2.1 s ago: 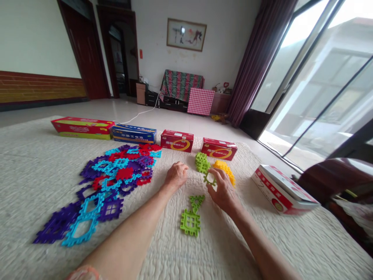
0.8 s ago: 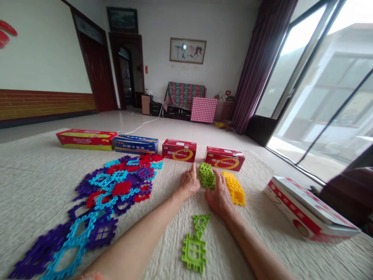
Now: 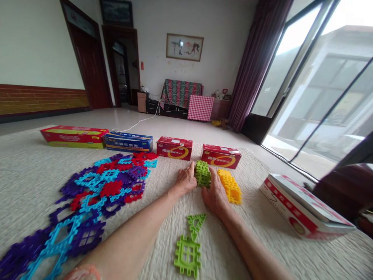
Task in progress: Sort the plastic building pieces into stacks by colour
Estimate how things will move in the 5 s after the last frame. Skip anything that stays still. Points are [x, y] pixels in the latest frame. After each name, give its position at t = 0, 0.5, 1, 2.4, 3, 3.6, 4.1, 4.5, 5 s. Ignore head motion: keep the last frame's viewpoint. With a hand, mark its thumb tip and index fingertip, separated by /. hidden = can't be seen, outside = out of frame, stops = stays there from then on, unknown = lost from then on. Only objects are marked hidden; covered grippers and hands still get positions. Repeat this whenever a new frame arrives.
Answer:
green square window piece: [188, 256] [188, 256] [188, 256] [188, 256] [188, 256] [184, 228] [203, 203] [210, 193] [210, 206]
left hand: [192, 178]/[193, 162] [192, 178]/[194, 162] [193, 178]/[195, 163] [181, 188]/[190, 187] stops
right hand: [206, 187]/[209, 167] [207, 187]/[207, 167] [206, 187]/[206, 168] [205, 197]/[197, 192] [184, 274]/[176, 233] [185, 248]/[175, 219] [211, 202]/[197, 196] [215, 193]/[206, 184] [224, 215]/[201, 201]

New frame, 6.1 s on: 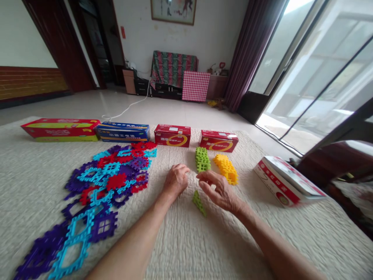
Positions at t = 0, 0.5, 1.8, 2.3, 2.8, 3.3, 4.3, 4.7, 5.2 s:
green triangle piece: [199, 204] [198, 186] [203, 171] hidden hidden hidden hidden hidden hidden
pile of purple, blue and red pieces: [101, 192] [101, 192] [101, 192] [101, 192] [101, 192] [101, 192] [101, 192] [101, 192] [126, 181]
left hand: [183, 174]/[191, 172] [183, 174]/[191, 172] [184, 175]/[191, 173] [185, 173]/[191, 172] [178, 189]/[185, 188] [162, 204]/[167, 204] [163, 202]/[168, 204] [151, 176]/[159, 173] [152, 145]/[150, 144]
right hand: [202, 183]/[198, 180] [200, 185]/[203, 183] [210, 171]/[207, 168] [196, 184]/[193, 183] [195, 183]/[192, 184] [190, 190]/[191, 189] [191, 189]/[189, 186] [176, 175]/[172, 175] [176, 176]/[172, 175]

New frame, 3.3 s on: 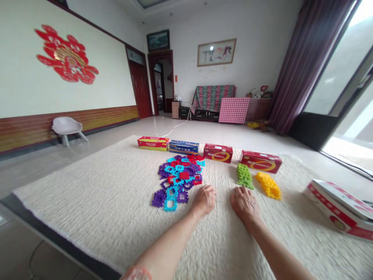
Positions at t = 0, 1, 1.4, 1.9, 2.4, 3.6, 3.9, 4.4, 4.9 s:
pile of purple, blue and red pieces: [179, 179] [179, 179] [179, 179] [185, 180] [182, 182] [181, 189] [181, 190] [182, 190] [185, 191]
left hand: [214, 197]/[216, 199] [214, 196]/[217, 199] [206, 177]/[210, 177] [203, 158]/[200, 158] [200, 162]/[198, 162] [184, 163]/[183, 164] [169, 157]/[169, 162] [175, 163]/[177, 165] [168, 160]/[170, 164]
right hand: [235, 194]/[235, 194] [235, 194]/[233, 192] [223, 181]/[218, 181] stops

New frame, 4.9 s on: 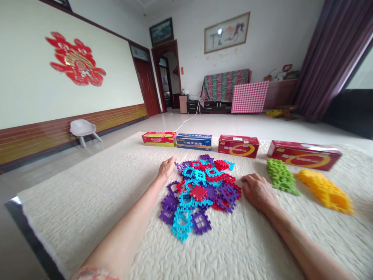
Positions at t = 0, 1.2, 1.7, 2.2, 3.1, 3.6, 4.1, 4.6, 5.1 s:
pile of purple, blue and red pieces: [197, 194] [204, 197] [206, 197] [209, 198] [214, 195] [214, 197] [218, 196] [209, 194] [209, 194]
red solid square piece: [198, 193] [198, 193] [198, 193] [198, 193] [198, 193] [198, 193] [198, 193] [198, 193] [207, 192]
left hand: [174, 157]/[177, 162] [188, 159]/[192, 158] [195, 166]/[196, 163] [196, 165]/[196, 162] [206, 155]/[209, 155] [208, 163]/[207, 165] [229, 163]/[234, 158] [196, 174]/[198, 168] [194, 189]/[196, 184]
right hand: [246, 183]/[241, 182] [247, 181]/[241, 182] [246, 180]/[242, 180] [248, 179]/[241, 177] [248, 179]/[242, 179] [247, 179]/[241, 179] [249, 180]/[242, 177] [249, 179]/[244, 178] [211, 209]/[208, 195]

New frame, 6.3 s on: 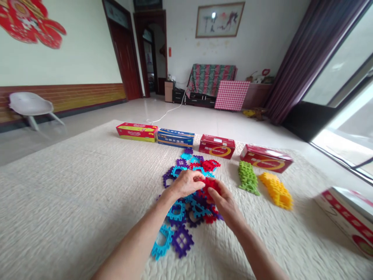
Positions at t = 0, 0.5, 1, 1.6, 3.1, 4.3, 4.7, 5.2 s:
pile of purple, blue and red pieces: [188, 202] [188, 202] [188, 202] [189, 200] [185, 203] [181, 202] [180, 198] [178, 199]
red solid square piece: [212, 187] [223, 175] [224, 175] [224, 175] hidden hidden hidden hidden
red frame piece: [210, 183] [210, 183] [208, 182] [213, 175] [222, 177] [222, 177] hidden hidden
red ring piece: hidden hidden hidden hidden [212, 189] [203, 188] [222, 179] [222, 179]
left hand: [202, 183]/[204, 179] [193, 182]/[197, 179] [195, 184]/[198, 178] [197, 173]/[201, 171] [197, 204]/[207, 191] [181, 184]/[194, 176] [201, 195]/[210, 193] [203, 196]/[213, 193]
right hand: [209, 186]/[208, 178] [221, 171]/[223, 160] [207, 187]/[204, 181] [214, 174]/[210, 174] [213, 193]/[209, 188] [212, 188]/[210, 192] [232, 175]/[232, 173] [219, 203]/[219, 209]

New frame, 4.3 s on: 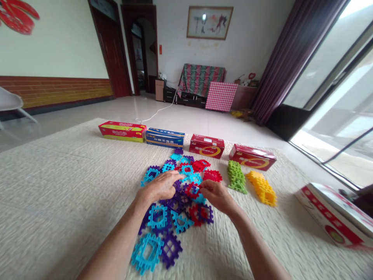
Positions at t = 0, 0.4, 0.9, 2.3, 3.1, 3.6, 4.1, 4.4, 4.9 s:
pile of purple, blue and red pieces: [170, 206] [169, 201] [167, 202] [164, 203] [163, 200] stops
red ring piece: [193, 190] [212, 180] [212, 180] [212, 180] hidden hidden hidden hidden hidden
red square window piece: [198, 215] [198, 215] [198, 215] [199, 223] hidden hidden [205, 190] stops
small red piece: hidden hidden hidden hidden [178, 167] [178, 167] [181, 166] [185, 162] [190, 164]
left hand: [170, 187]/[184, 178] [190, 198]/[200, 194] [192, 198]/[203, 194] [190, 197]/[193, 195] [168, 171]/[176, 164] [169, 170]/[172, 168] stops
right hand: [202, 189]/[200, 193] [221, 175]/[222, 173] [209, 205]/[209, 210] [206, 212]/[204, 212] [192, 175]/[187, 170] [188, 174]/[183, 173] [189, 171]/[185, 165] [190, 163]/[187, 163] [216, 163]/[212, 162]

